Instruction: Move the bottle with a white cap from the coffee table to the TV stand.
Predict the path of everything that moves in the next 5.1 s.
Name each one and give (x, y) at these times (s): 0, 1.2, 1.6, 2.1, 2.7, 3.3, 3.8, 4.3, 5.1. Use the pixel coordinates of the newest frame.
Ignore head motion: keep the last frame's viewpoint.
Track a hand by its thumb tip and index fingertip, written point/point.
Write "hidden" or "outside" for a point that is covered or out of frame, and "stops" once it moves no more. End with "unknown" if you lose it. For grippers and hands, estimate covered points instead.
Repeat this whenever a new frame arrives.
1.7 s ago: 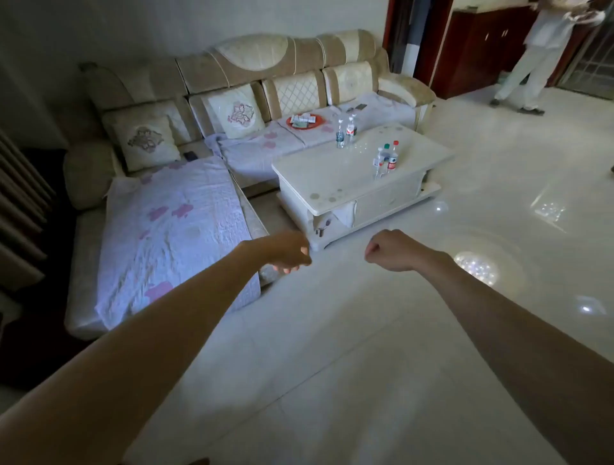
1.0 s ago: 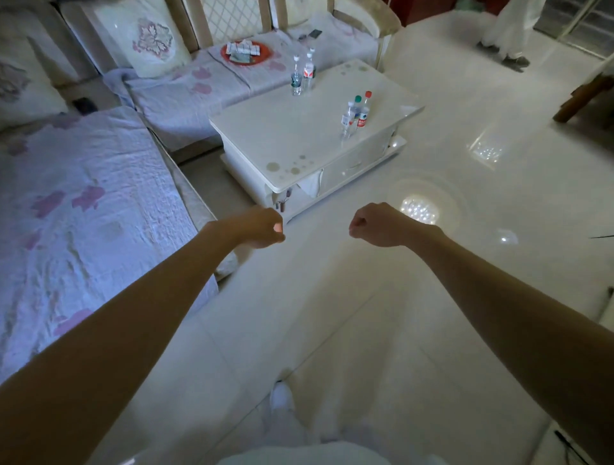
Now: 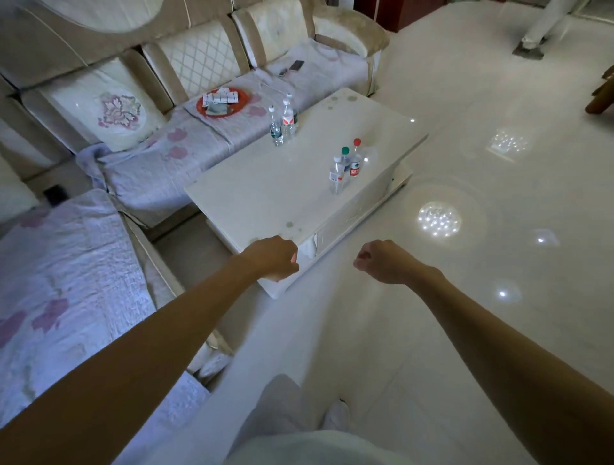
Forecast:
clear bottle with white cap: (336, 175) (336, 175) (336, 175) (336, 175) (336, 175) (345, 143) (389, 106) (486, 113) outside
left hand: (294, 262)/(290, 264) (319, 156)/(316, 162) (329, 148)/(327, 155) (331, 174)/(331, 179) (324, 178)/(326, 183) (327, 142)/(324, 139) (376, 104)/(377, 102) (468, 113)/(469, 108) outside
right hand: (357, 261)/(366, 266) (364, 154)/(366, 151) (366, 150)/(366, 149) (344, 169)/(346, 161) (326, 167)/(340, 166) (337, 132)/(351, 125) (382, 87)/(401, 82) (479, 91)/(509, 85) outside

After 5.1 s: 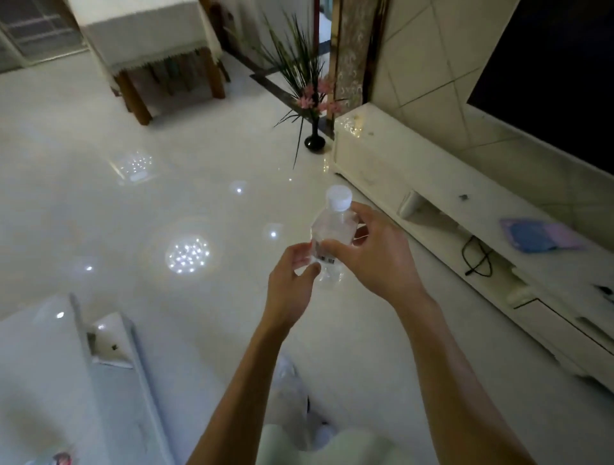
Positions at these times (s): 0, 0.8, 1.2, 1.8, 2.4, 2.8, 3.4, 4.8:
clear bottle with white cap: (332, 233) (352, 144) (372, 111) (391, 81) (399, 51) (398, 56) (404, 75) (397, 121)
left hand: (315, 263)/(314, 246) (332, 152)/(336, 144) (362, 116)/(363, 109) (386, 75)/(385, 76) (391, 42)/(392, 43) (394, 40)/(393, 46) (399, 55)/(398, 58) (388, 71)/(390, 75)
right hand: (319, 242)/(341, 202) (337, 124)/(357, 110) (370, 88)/(384, 74) (393, 56)/(405, 44) (394, 24)/(408, 15) (395, 28)/(407, 23) (401, 48)/(413, 49) (399, 75)/(406, 77)

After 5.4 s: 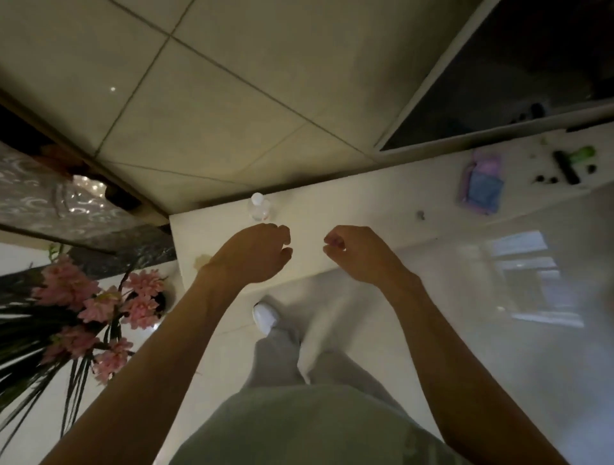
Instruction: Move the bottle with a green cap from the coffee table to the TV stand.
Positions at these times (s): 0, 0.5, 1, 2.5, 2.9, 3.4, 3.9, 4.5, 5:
left hand: (292, 245)/(288, 237) (509, 390)/(494, 366) outside outside outside outside outside outside outside
right hand: (326, 246)/(327, 240) (518, 395)/(514, 378) outside outside outside outside outside outside outside

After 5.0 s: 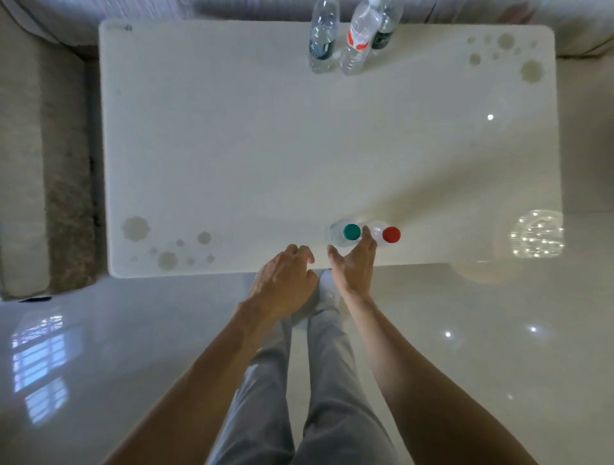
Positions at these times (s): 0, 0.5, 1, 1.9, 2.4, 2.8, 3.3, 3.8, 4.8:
clear bottle with green cap: (344, 234) (344, 233) (355, 260) outside outside outside outside outside outside
left hand: (310, 265)/(313, 256) (287, 282)/(286, 272) (287, 276)/(297, 236) outside outside outside outside outside outside
right hand: (330, 245)/(364, 228) (329, 228)/(353, 227) (345, 275)/(402, 241) outside outside outside outside outside outside

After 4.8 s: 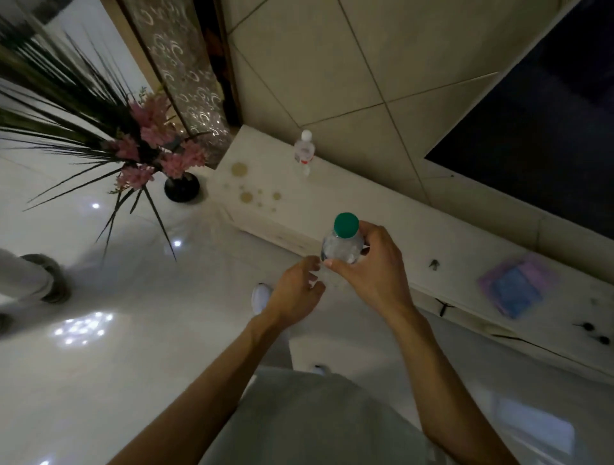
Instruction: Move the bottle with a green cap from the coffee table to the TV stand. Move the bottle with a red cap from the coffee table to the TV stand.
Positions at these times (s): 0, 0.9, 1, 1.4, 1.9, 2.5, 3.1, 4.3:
clear bottle with green cap: (341, 245) (325, 181) (328, 175) (327, 160) (322, 153) (323, 155) (323, 155) hidden
left hand: (320, 281)/(320, 260) (313, 199)/(312, 193) (317, 193)/(316, 184) (322, 182)/(316, 174) (322, 177)/(316, 169) (314, 171)/(315, 160) (369, 177)/(369, 178) outside
right hand: (323, 260)/(348, 225) (314, 177)/(331, 169) (317, 173)/(334, 164) (318, 165)/(330, 153) (316, 159)/(325, 145) (332, 156)/(341, 141) (402, 201)/(406, 202) outside

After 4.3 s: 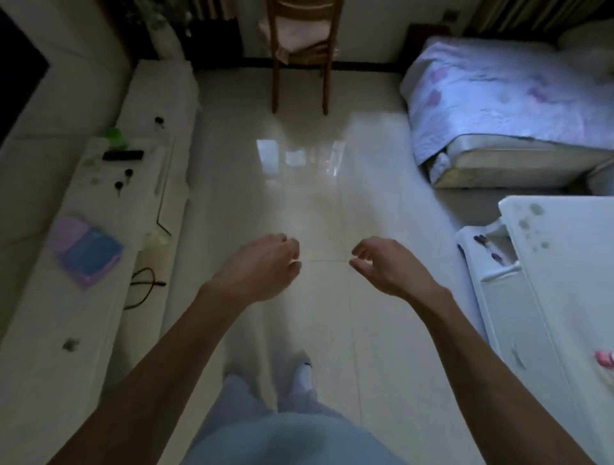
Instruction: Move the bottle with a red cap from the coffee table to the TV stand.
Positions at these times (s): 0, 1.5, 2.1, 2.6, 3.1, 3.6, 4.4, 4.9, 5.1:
clear bottle with red cap and red label: (605, 360) (605, 360) (605, 360) (605, 360) (605, 360) outside outside outside outside
left hand: (301, 256)/(297, 251) outside outside outside outside outside outside outside outside
right hand: (351, 258)/(355, 254) outside outside outside outside outside outside outside outside

